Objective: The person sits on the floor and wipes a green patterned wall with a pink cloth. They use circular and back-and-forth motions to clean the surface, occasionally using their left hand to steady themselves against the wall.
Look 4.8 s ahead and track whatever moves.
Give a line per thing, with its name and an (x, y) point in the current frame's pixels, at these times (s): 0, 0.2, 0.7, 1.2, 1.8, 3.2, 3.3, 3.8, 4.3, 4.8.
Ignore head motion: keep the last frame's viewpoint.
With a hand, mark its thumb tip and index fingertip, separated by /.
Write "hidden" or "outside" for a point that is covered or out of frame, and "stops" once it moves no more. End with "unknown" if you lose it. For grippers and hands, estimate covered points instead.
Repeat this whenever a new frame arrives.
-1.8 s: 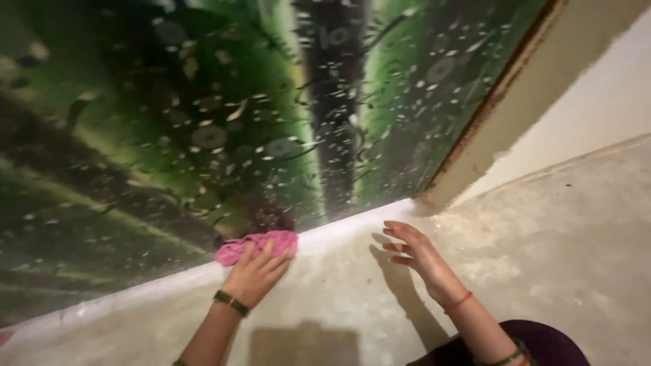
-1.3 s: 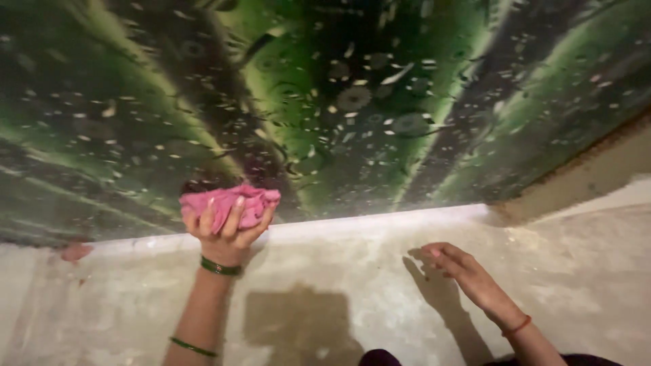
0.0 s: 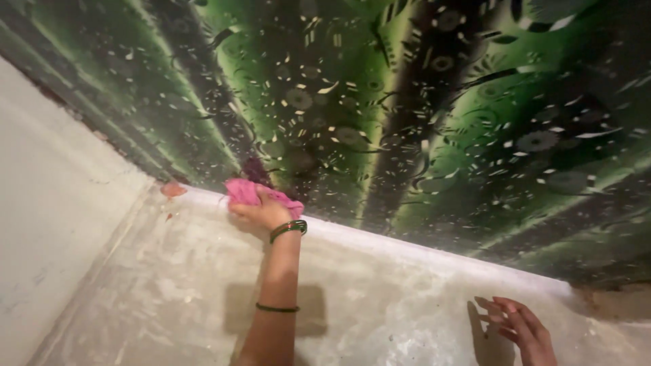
pink cloth: (262, 198) (296, 202) (315, 213) (479, 236) (579, 212) outside outside (504, 250) (518, 264) (577, 219)
left hand: (261, 185)/(236, 195) (296, 194)/(265, 192) (316, 197)/(297, 208) (481, 251)/(507, 241) (589, 251)/(618, 245) outside outside (504, 292)/(515, 287) (507, 299)/(516, 295) (570, 260)/(597, 259)
right hand: (513, 308)/(499, 302) (514, 309)/(501, 303) (521, 314)/(507, 306) (550, 320)/(531, 310) (619, 324)/(602, 311) outside/(636, 322) outside/(636, 324) outside/(640, 319) outside outside/(622, 318)

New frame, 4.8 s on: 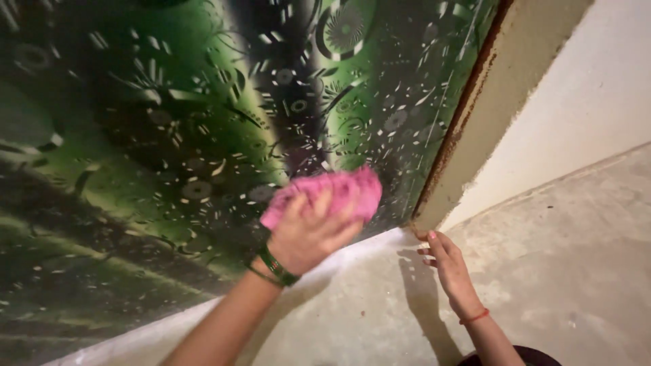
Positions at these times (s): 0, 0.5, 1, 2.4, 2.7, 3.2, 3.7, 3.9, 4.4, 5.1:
pink cloth: (325, 198) (356, 160) (353, 219) (264, 262) (246, 259) (191, 242) (181, 286) (147, 272) (88, 296) (60, 316)
left hand: (338, 234)/(353, 222) (366, 207)/(382, 190) (372, 246)/(389, 230) (271, 289)/(282, 279) (259, 285)/(265, 283) (221, 272)/(215, 277) (198, 310)/(199, 305) (177, 291)/(172, 300) (115, 320)/(98, 307) (71, 310)/(20, 364)
right hand: (433, 234)/(417, 238) (424, 238)/(408, 242) (423, 240)/(405, 245) (427, 247)/(413, 254) (422, 251)/(408, 260) (411, 258)/(397, 266) (403, 265)/(391, 270) (401, 266)/(390, 269) (394, 271)/(385, 274) (375, 285)/(373, 281)

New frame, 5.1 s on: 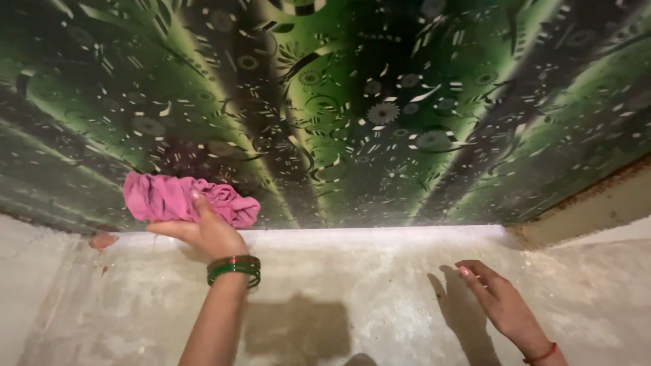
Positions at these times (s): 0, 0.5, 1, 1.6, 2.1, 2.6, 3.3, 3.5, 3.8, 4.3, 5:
pink cloth: (189, 201) (221, 202) (311, 218) (373, 233) (461, 180) (476, 107) (617, 112) (508, 206) (476, 193) (421, 222) (375, 225)
left hand: (200, 200)/(157, 228) (234, 200)/(186, 223) (311, 237)/(320, 221) (386, 248)/(393, 239) (454, 203)/(468, 195) (449, 159)/(477, 140) (580, 173)/(632, 159) (500, 239)/(519, 228) (478, 232)/(497, 220) (423, 248)/(434, 241) (382, 246)/(393, 243)
right hand: (465, 271)/(458, 267) (459, 275)/(454, 273) (453, 277)/(447, 273) (490, 266)/(487, 258) (505, 243)/(508, 231) (508, 242)/(511, 228) (508, 250)/(508, 239) (506, 254)/(505, 246) (501, 255)/(500, 247) (503, 258)/(500, 252) (498, 258)/(496, 253)

